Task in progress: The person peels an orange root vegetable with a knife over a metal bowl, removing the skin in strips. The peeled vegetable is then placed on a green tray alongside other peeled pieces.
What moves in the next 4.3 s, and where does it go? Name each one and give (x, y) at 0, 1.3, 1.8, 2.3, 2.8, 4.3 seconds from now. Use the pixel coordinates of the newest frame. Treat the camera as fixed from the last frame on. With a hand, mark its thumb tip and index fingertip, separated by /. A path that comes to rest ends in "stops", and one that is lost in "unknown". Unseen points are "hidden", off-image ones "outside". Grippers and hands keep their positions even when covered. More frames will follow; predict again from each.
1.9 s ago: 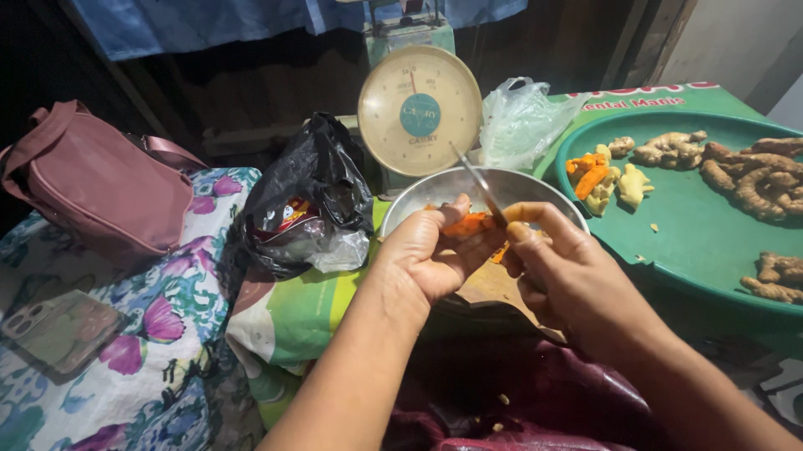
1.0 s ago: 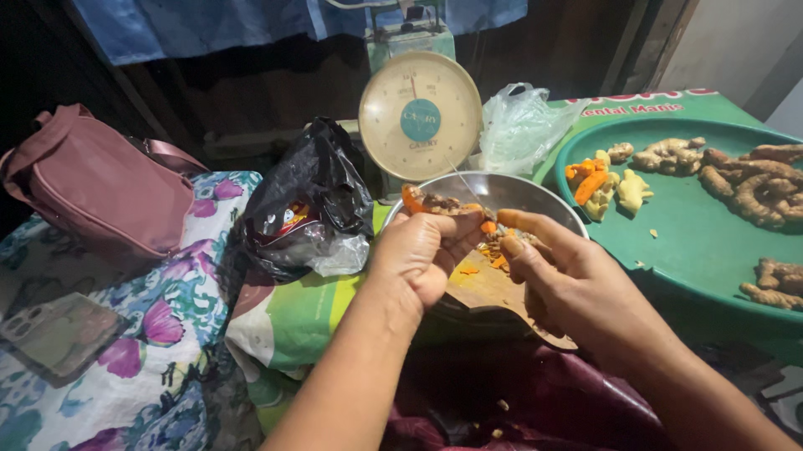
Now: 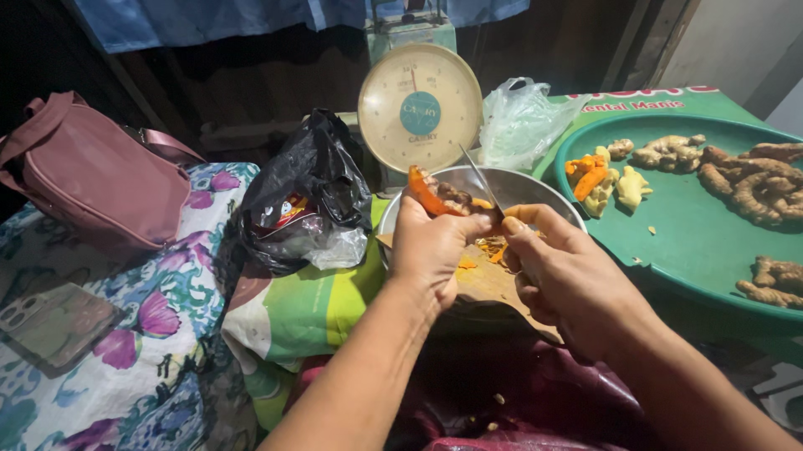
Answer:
orange turmeric root: (445, 200) (475, 202) (482, 207) (483, 208) (486, 203) (480, 201)
left hand: (488, 218)/(456, 181) (462, 204)/(486, 183) (466, 217)/(488, 191) (466, 212)/(488, 186) (469, 201)/(487, 184) (486, 210)/(493, 176)
right hand: (505, 225)/(487, 219) (519, 249)/(496, 213) (520, 246)/(498, 220) (523, 242)/(490, 213) (519, 237)/(496, 196) (526, 242)/(509, 205)

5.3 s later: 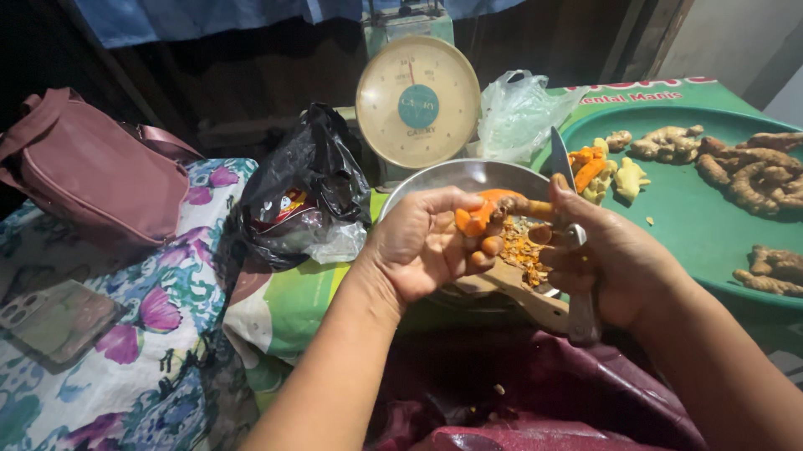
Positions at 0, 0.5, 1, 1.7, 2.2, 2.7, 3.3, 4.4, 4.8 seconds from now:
small kitchen knife: (572, 229) (541, 253) (530, 223) (510, 234) (554, 242) (538, 237) (498, 243) (497, 218) (505, 218)
orange turmeric root: (489, 210) (474, 190) (462, 182) (466, 190) (467, 201) (463, 194) (468, 199) (478, 196) (477, 196)
left hand: (472, 197)/(497, 203) (465, 176)/(479, 190) (450, 180)/(459, 179) (453, 191)/(458, 181) (454, 186)/(461, 186) (446, 181)/(460, 186) (453, 187)/(464, 191) (458, 174)/(477, 180) (462, 181)/(479, 175)
right hand: (566, 190)/(554, 212) (521, 222)/(508, 239) (537, 223)/(513, 201) (496, 244)/(480, 182) (562, 214)/(536, 204) (544, 218)/(520, 205) (502, 253)/(487, 211) (506, 220)/(486, 205) (513, 216)/(488, 194)

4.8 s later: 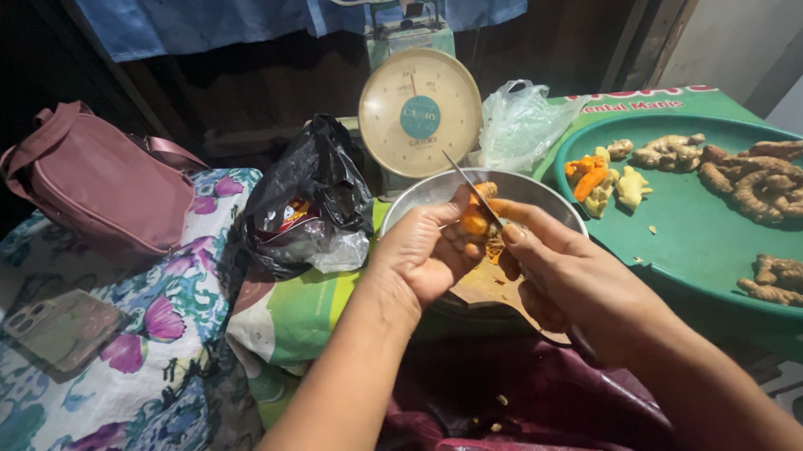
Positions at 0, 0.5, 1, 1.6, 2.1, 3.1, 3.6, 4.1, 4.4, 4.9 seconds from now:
small kitchen knife: (506, 232) (504, 232) (494, 232) (494, 231) (499, 226) (534, 241) (531, 225) (511, 222) (518, 222) (531, 227)
orange turmeric root: (478, 210) (478, 212) (473, 221) (475, 223) (477, 225) (496, 227) (482, 232) (487, 233) (487, 236) (466, 214)
left hand: (463, 195)/(480, 189) (464, 192)/(479, 190) (463, 196)/(473, 202) (468, 197)/(473, 206) (474, 204)/(472, 204) (493, 223)/(491, 209) (490, 223)/(496, 210) (496, 224)/(501, 212) (492, 228)/(501, 213) (449, 200)/(471, 193)
right hand: (514, 231)/(489, 208) (513, 233)/(493, 204) (492, 233)/(477, 208) (492, 224)/(479, 210) (496, 221)/(481, 207) (528, 211)/(507, 220) (535, 223)/(509, 209) (504, 221)/(497, 207) (518, 226)/(503, 206) (533, 218)/(510, 189)

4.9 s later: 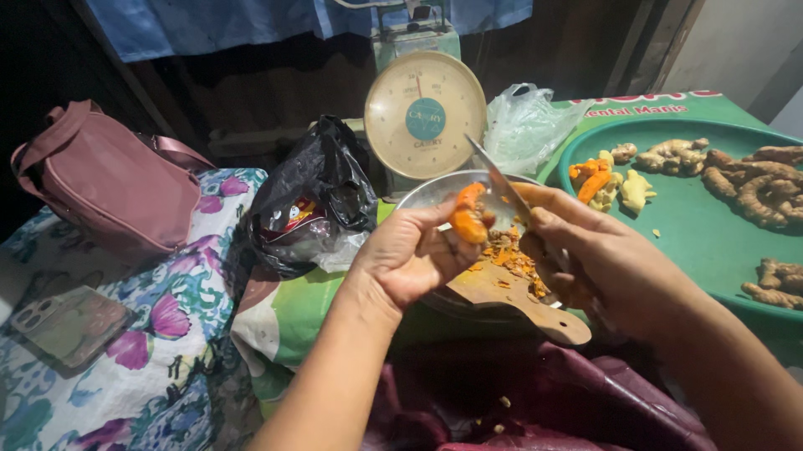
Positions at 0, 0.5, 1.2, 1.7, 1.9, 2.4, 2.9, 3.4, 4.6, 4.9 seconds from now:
small kitchen knife: (534, 227) (496, 247) (493, 239) (501, 236) (499, 232) (545, 246) (567, 228) (536, 256) (505, 241) (516, 244)
orange turmeric root: (469, 213) (460, 209) (468, 215) (474, 212) (478, 216) (478, 224) (484, 226) (466, 209) (480, 211) (478, 205)
left hand: (452, 199)/(475, 193) (443, 201)/(455, 197) (460, 204)/(469, 199) (456, 197)/(468, 194) (457, 202)/(474, 196) (467, 199)/(490, 202) (467, 217)/(483, 214) (452, 201)/(463, 200) (459, 209)/(481, 190) (465, 194)/(486, 184)
right hand: (537, 217)/(514, 188) (496, 253)/(475, 220) (487, 239)/(478, 214) (502, 238)/(483, 216) (495, 233)/(489, 209) (541, 218)/(528, 201) (545, 213)/(522, 211) (523, 232)/(512, 245) (509, 255)/(495, 230) (526, 255)/(505, 221)

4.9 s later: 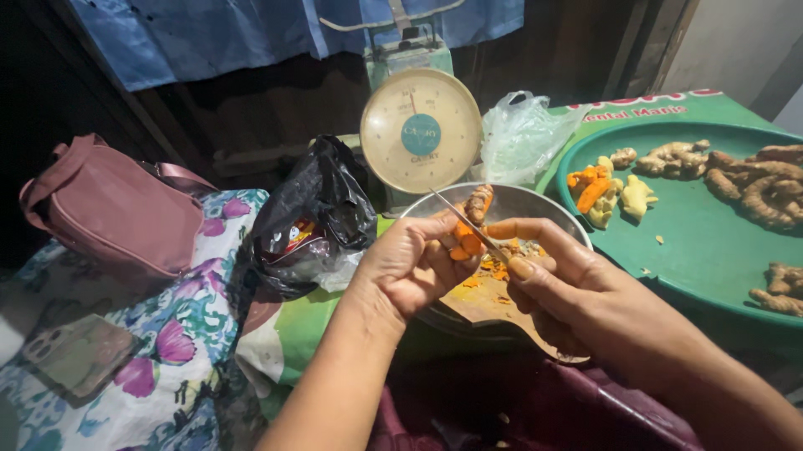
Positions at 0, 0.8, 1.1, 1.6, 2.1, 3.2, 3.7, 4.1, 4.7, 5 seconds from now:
small kitchen knife: (509, 263) (556, 268) (534, 249) (510, 257) (550, 264) (501, 246) (506, 240) (558, 255) (538, 257) (495, 282)
orange turmeric root: (472, 224) (474, 232) (474, 237) (481, 238) (493, 236) (467, 214) (473, 216) (478, 222) (479, 231) (460, 227)
left hand: (458, 214)/(479, 203) (454, 220)/(479, 222) (455, 227)/(471, 214) (464, 228)/(481, 214) (472, 227)/(489, 215) (476, 219)/(467, 198) (493, 228)/(480, 213) (476, 223)/(466, 205) (462, 231)/(471, 214) (447, 225)/(459, 209)
right hand: (520, 275)/(498, 241) (553, 241)/(527, 242) (540, 245)/(531, 243) (504, 264)/(491, 228) (547, 225)/(515, 217) (504, 256)/(490, 221) (499, 238)/(491, 231) (554, 212)/(524, 221) (531, 229)/(516, 238) (499, 294)/(482, 257)

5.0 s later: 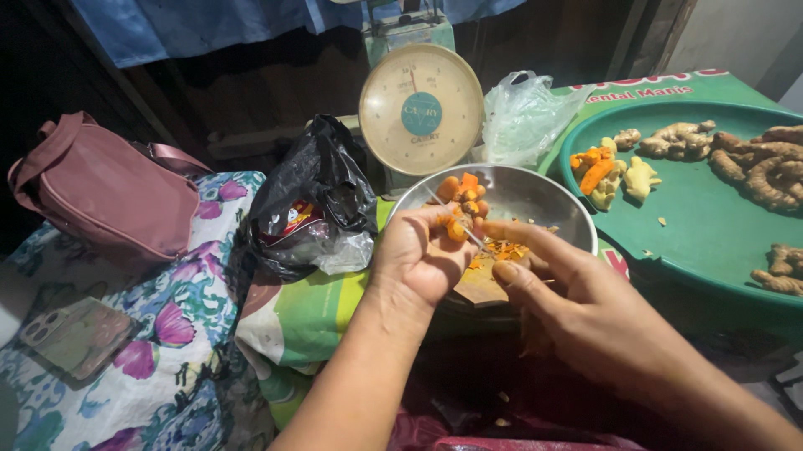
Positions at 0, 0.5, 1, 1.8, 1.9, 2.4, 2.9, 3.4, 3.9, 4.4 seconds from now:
small kitchen knife: (499, 262) (497, 261) (498, 256) (512, 252) (537, 255) (522, 231) (497, 248) (498, 234) (504, 239) (508, 246)
orange turmeric root: (463, 207) (464, 203) (465, 202) (478, 210) (478, 210) (469, 208) (466, 209) (476, 212) (474, 213) (486, 221)
left hand: (450, 204)/(462, 188) (457, 198)/(460, 173) (455, 199)/(464, 171) (463, 205)/(480, 186) (462, 206)/(475, 187) (452, 193)/(463, 186) (455, 204)/(456, 189) (463, 192)/(471, 187) (464, 197)/(480, 188) (478, 202)/(497, 197)
right hand: (503, 274)/(486, 237) (498, 275)/(482, 233) (499, 265)/(480, 232) (515, 240)/(486, 207) (533, 226)/(506, 201) (520, 239)/(511, 204) (495, 260)/(480, 222) (494, 240)/(488, 219) (505, 246)/(496, 222) (525, 266)/(492, 220)

